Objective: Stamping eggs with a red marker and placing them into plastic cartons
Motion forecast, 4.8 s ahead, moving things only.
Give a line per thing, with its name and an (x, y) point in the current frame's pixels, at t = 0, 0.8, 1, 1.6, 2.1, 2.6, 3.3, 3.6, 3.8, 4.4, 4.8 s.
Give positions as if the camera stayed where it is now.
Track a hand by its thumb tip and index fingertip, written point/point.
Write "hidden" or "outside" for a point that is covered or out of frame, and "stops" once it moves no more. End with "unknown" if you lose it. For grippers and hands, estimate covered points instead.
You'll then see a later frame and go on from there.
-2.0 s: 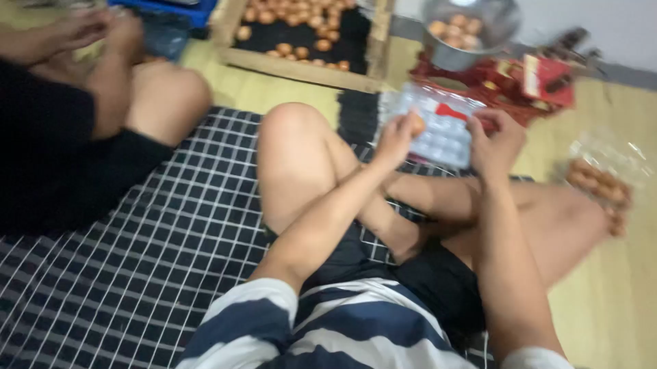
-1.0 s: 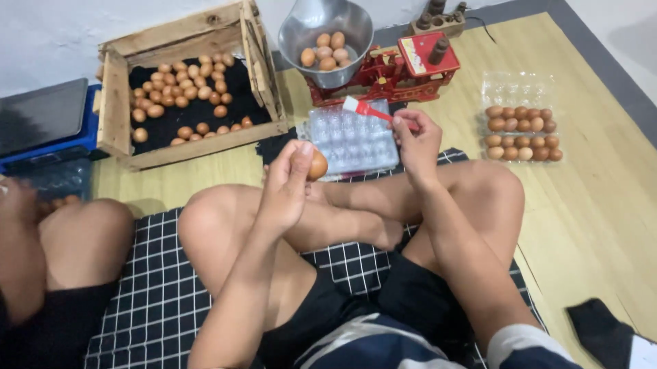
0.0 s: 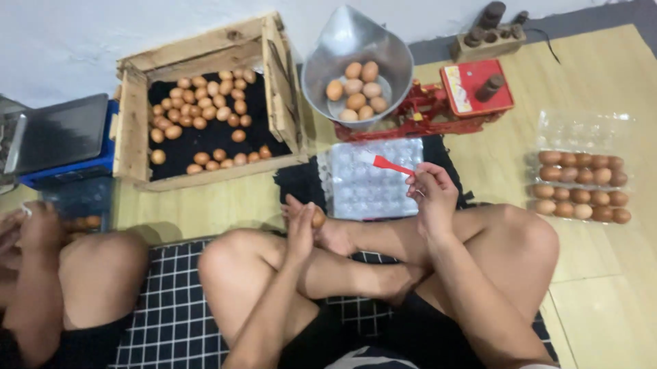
brown egg: (317, 218) (330, 200) (333, 203) (339, 258) (332, 275) (348, 198) (361, 199) (360, 203) (361, 202) (366, 208) (357, 208)
red brush with white tip: (395, 167) (415, 176) (412, 172) (402, 197) (423, 228) (415, 177) (388, 182) (394, 180) (394, 183) (392, 184) (386, 187)
left hand: (311, 203)/(316, 204) (323, 190)/(328, 190) (327, 191)/(333, 194) (316, 250)/(345, 241) (309, 267)/(341, 257) (343, 182)/(347, 198) (356, 181)/(368, 201) (355, 186)/(368, 203) (356, 187)/(367, 203) (362, 190)/(372, 202) (353, 193)/(362, 200)
right hand: (416, 172)/(419, 167) (418, 171)/(422, 168) (419, 167)/(423, 167) (414, 191)/(418, 197) (430, 226)/(434, 221) (424, 170)/(433, 164) (390, 179)/(387, 180) (398, 177)/(399, 178) (397, 177)/(399, 181) (394, 180)/(390, 190) (387, 185)/(377, 187)

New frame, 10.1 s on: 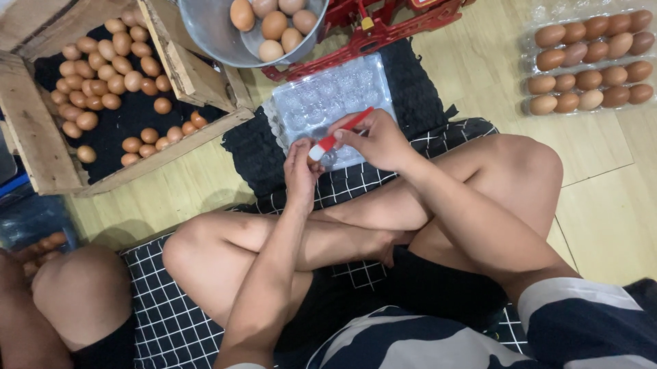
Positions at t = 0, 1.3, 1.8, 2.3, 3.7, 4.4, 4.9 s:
brown egg: (312, 158) (314, 159) (317, 160) (315, 159) (326, 158) hidden hidden
red brush with white tip: (341, 133) (340, 132) (343, 130) (340, 130) (346, 127) (319, 139) (337, 131)
left hand: (306, 140)/(313, 140) (306, 141)/(314, 141) (317, 144)/(314, 143) (310, 144)/(316, 139) (322, 140)/(331, 141) (292, 157)/(321, 146) (310, 147)/(330, 147)
right hand: (335, 135)/(325, 132) (334, 133)/(324, 130) (335, 134)/(328, 131) (334, 131)/(324, 128) (353, 118)/(347, 107) unknown

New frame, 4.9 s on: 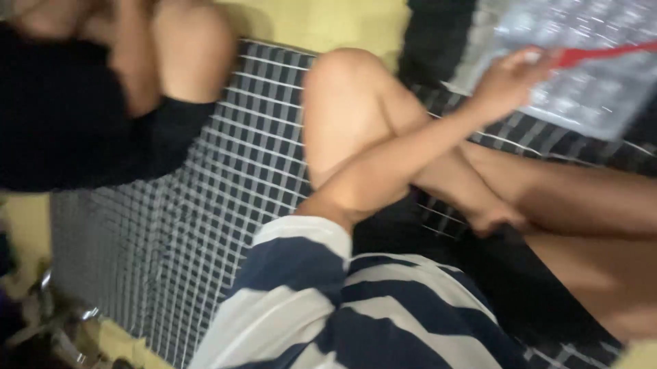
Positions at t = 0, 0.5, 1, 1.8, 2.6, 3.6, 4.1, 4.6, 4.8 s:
brown egg: hidden hidden (543, 89) (527, 73) (525, 64) (515, 66) (515, 69) (511, 66) (519, 59)
red brush with white tip: (597, 53) (597, 40) (636, 64) (637, 63) (642, 65) (627, 65) (622, 65) (619, 64) (627, 62)
left hand: (550, 51)/(551, 69) (556, 43)/(549, 59) (567, 61)/(561, 74) (537, 51)/(544, 56) (535, 43)/(540, 46) (527, 37)/(534, 43) (531, 38)/(539, 40) (529, 39)/(539, 38) (523, 39)/(530, 37)

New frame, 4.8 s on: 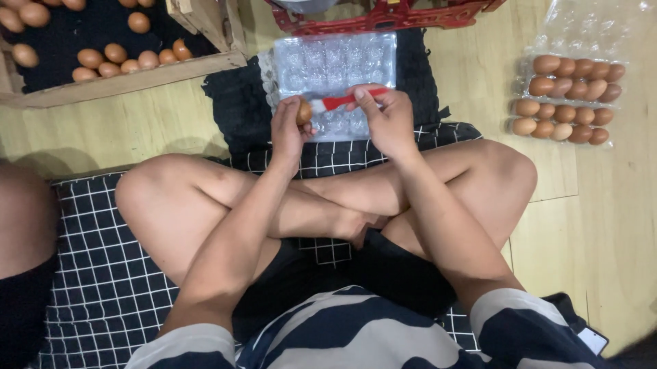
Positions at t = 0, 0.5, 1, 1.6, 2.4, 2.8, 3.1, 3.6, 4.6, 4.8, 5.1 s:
brown egg: (304, 112) (307, 111) (299, 115) (303, 117) (297, 120) (295, 123) stops
red brush with white tip: (349, 98) (340, 106) (329, 119) (337, 119) (330, 108) (332, 116) (328, 115) (327, 114) (332, 118) (332, 113) (331, 118)
left hand: (296, 99)/(303, 95) (298, 96)/(304, 99) (288, 99)/(297, 101) (302, 101)/(305, 103) (287, 92)/(300, 96) (287, 95)/(298, 103) (291, 97)/(296, 104) stops
right hand: (357, 85)/(345, 89) (340, 103)/(340, 106) (338, 114)/(335, 109) (338, 114)/(345, 120) (328, 109)/(339, 109) (330, 112)/(339, 113) (326, 114)/(337, 113) (327, 114)/(338, 113) stops

